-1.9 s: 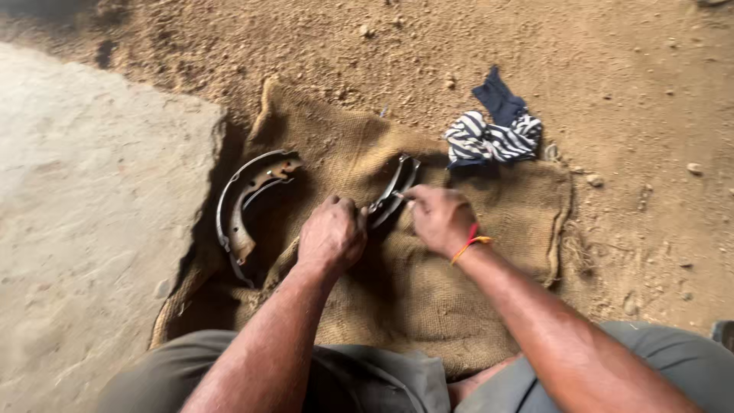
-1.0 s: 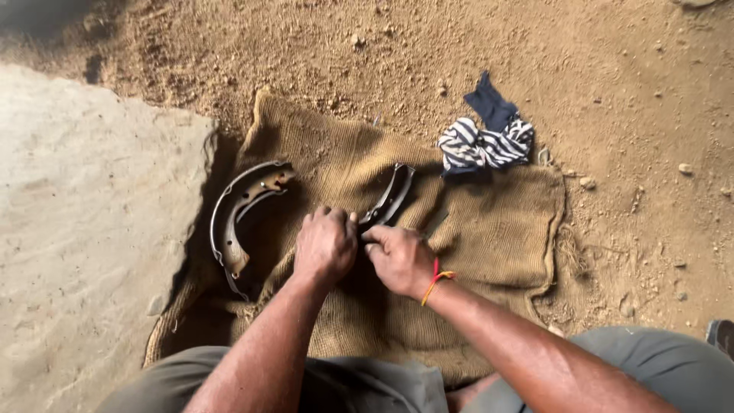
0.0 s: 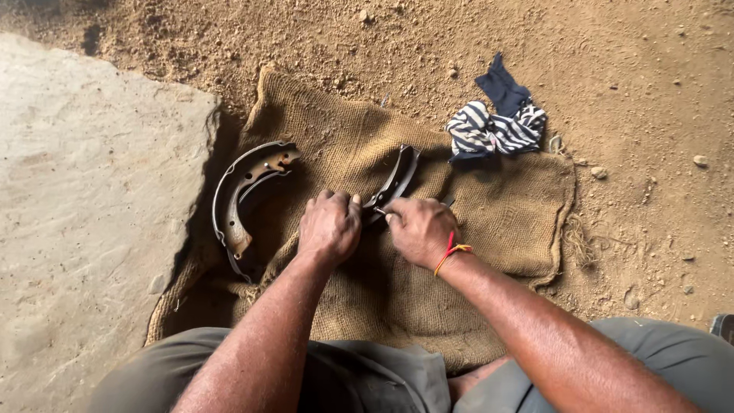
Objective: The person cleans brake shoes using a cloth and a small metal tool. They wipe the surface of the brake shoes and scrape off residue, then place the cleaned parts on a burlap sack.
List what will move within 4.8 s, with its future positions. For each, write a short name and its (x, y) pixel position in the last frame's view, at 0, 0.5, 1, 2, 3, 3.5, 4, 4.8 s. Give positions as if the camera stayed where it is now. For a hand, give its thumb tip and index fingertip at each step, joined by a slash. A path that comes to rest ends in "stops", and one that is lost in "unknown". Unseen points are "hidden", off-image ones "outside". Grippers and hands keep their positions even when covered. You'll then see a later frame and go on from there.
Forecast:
thin dark metal scraper rod: (384, 212) (386, 212) (383, 219) (391, 192) (384, 200) (405, 174) (392, 196) (399, 177)
right hand: (391, 215)/(387, 212) (395, 216)/(390, 213) (389, 222)/(384, 218) (395, 195)/(397, 197) (386, 211)/(383, 197) (410, 183)/(407, 177) (389, 196)/(390, 187) (410, 184)/(406, 179)

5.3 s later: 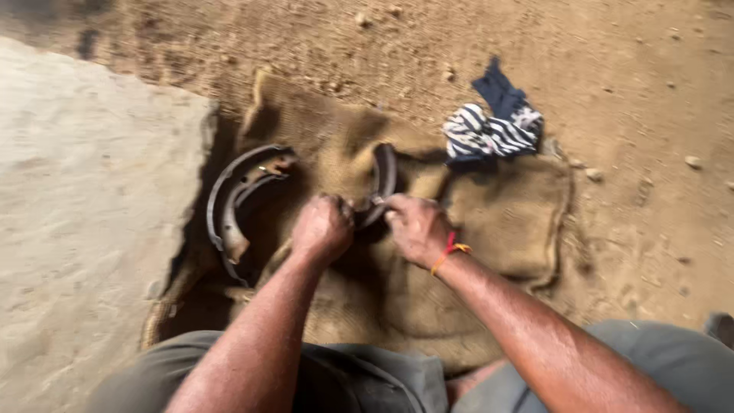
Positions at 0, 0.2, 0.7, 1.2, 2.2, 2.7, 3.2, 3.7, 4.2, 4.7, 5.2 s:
thin dark metal scraper rod: (383, 203) (390, 199) (394, 190) (407, 171) (402, 191) (402, 184) (410, 170) (408, 161) (403, 159) (405, 178) (398, 204)
right hand: (387, 212)/(381, 200) (393, 200)/(388, 193) (401, 199)/(395, 193) (411, 174)/(408, 169) (401, 194)/(402, 187) (405, 190)/(400, 181) (416, 178)/(411, 174) (408, 169)/(406, 161) (406, 165)/(401, 157) (408, 185)/(405, 179) (402, 214)/(399, 209)

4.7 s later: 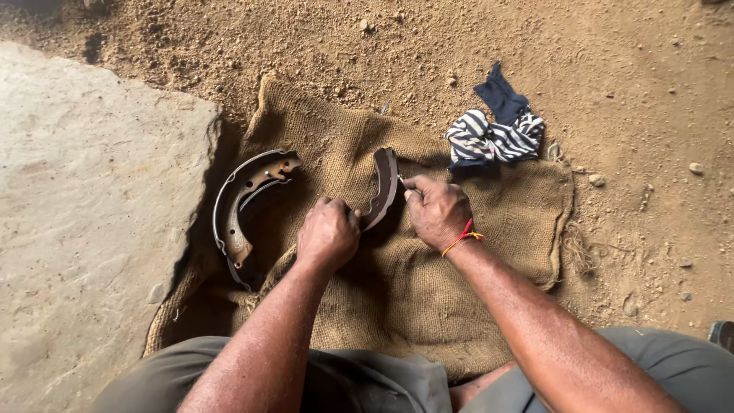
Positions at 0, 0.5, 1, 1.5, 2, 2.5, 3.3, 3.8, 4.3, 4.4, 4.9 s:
dark curved brake shoe: (382, 201) (381, 203) (380, 204) (381, 205) (384, 205) (389, 193) (402, 222) (461, 253) (460, 238) (464, 238) (449, 208)
navy and white striped cloth: (495, 130) (495, 130) (495, 130) (495, 130) (495, 130) (513, 103) (474, 186) (488, 167) (486, 159) (478, 164) (467, 157)
thin dark metal scraper rod: (405, 184) (398, 210) (408, 224) (419, 239) (514, 241) stops
left hand: (358, 211)/(345, 217) (358, 212)/(345, 219) (357, 212)/(344, 217) (360, 217)/(351, 220) (361, 213)/(352, 221) (368, 202)/(371, 212) (400, 246)/(405, 241) (448, 286)/(438, 279) (448, 258)/(425, 254) (458, 250)/(443, 248) (460, 252)/(439, 252)
right hand: (409, 191)/(405, 185) (402, 221)/(399, 215) (372, 262)/(372, 261) (431, 251)/(435, 242) (481, 188)/(481, 173) (529, 98)/(537, 84) (412, 229)/(403, 178) (435, 171)/(422, 158) (474, 148)/(462, 139) (468, 154)/(454, 144) (504, 141)/(492, 135)

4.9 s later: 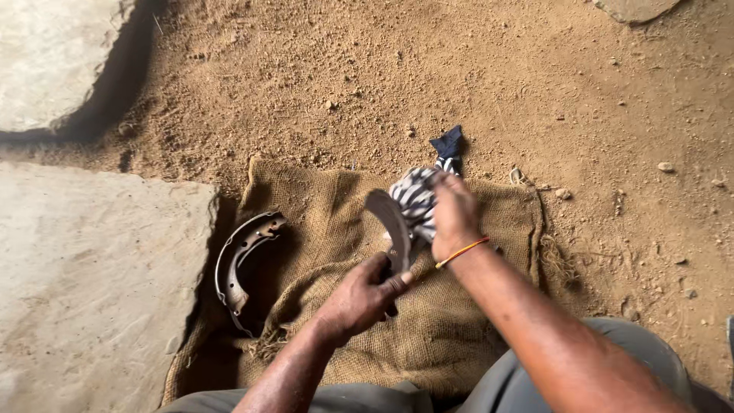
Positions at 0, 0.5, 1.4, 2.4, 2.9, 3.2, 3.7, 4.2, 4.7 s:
dark curved brake shoe: (397, 239) (395, 232) (393, 228) (394, 239) (351, 236) (384, 240) (361, 232) (356, 235) (351, 238)
navy and white striped cloth: (419, 195) (418, 188) (412, 192) (413, 183) (380, 192) (415, 185) (383, 208) (404, 198) (384, 181)
left hand: (408, 274)/(399, 278) (409, 262)/(398, 268) (404, 258)/(402, 246) (410, 271)/(403, 258) (346, 250)/(349, 224) (394, 257)/(375, 250) (383, 249)/(361, 231) (373, 246)/(359, 234) (365, 245)/(356, 239)
right hand: (437, 177)/(427, 174) (392, 191)/(376, 183) (436, 167)/(416, 170) (403, 190)/(389, 198) (348, 234)/(342, 193) (381, 191)/(373, 203) (405, 183)/(384, 186) (434, 182)/(460, 146) (436, 250)/(434, 243)

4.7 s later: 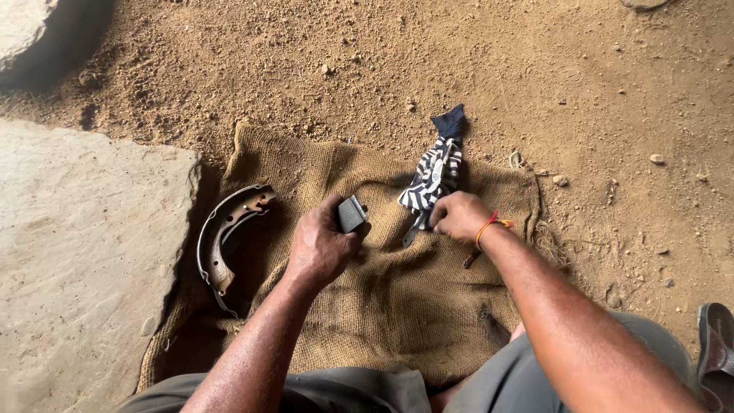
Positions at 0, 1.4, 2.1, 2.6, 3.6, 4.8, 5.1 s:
small flat metal blade: (414, 232) (391, 180) (366, 192) (366, 198) (360, 195) (363, 204) (361, 201)
left hand: (366, 225)/(355, 217) (360, 221)/(352, 216) (358, 232)/(355, 213) (358, 231)/(356, 213) (359, 224)/(355, 205) stops
right hand: (434, 231)/(432, 224) (383, 183)/(381, 177) (368, 187)/(366, 185) (369, 191)/(367, 190) (368, 192)/(369, 195) stops

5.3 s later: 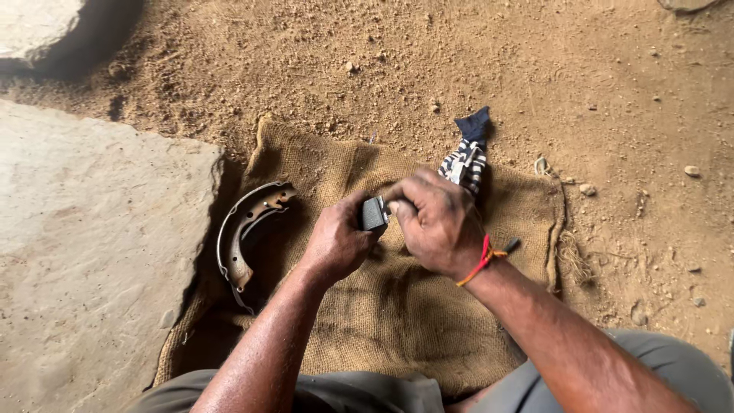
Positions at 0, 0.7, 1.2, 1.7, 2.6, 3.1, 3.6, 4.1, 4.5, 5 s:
small flat metal blade: (389, 205) (403, 197) (403, 191) (391, 199) (401, 191) (392, 201) (397, 197) (388, 211) (401, 196) (399, 193)
left hand: (385, 224)/(381, 211) (381, 221)/(375, 213) (386, 241)/(387, 218) (382, 243)/(381, 207) (386, 243)/(384, 215) (388, 244)/(383, 211) (380, 222)/(376, 212) (382, 223)/(375, 211) (384, 239)/(381, 209) (386, 239)/(384, 212)
right hand: (395, 195)/(395, 201) (407, 192)/(408, 198) (404, 186)/(410, 192) (402, 193)/(404, 193) (397, 184)/(407, 189) (393, 197)/(402, 197) (401, 194)/(403, 190) (391, 210)/(395, 201) (403, 195)/(408, 195) (399, 188)/(407, 192)

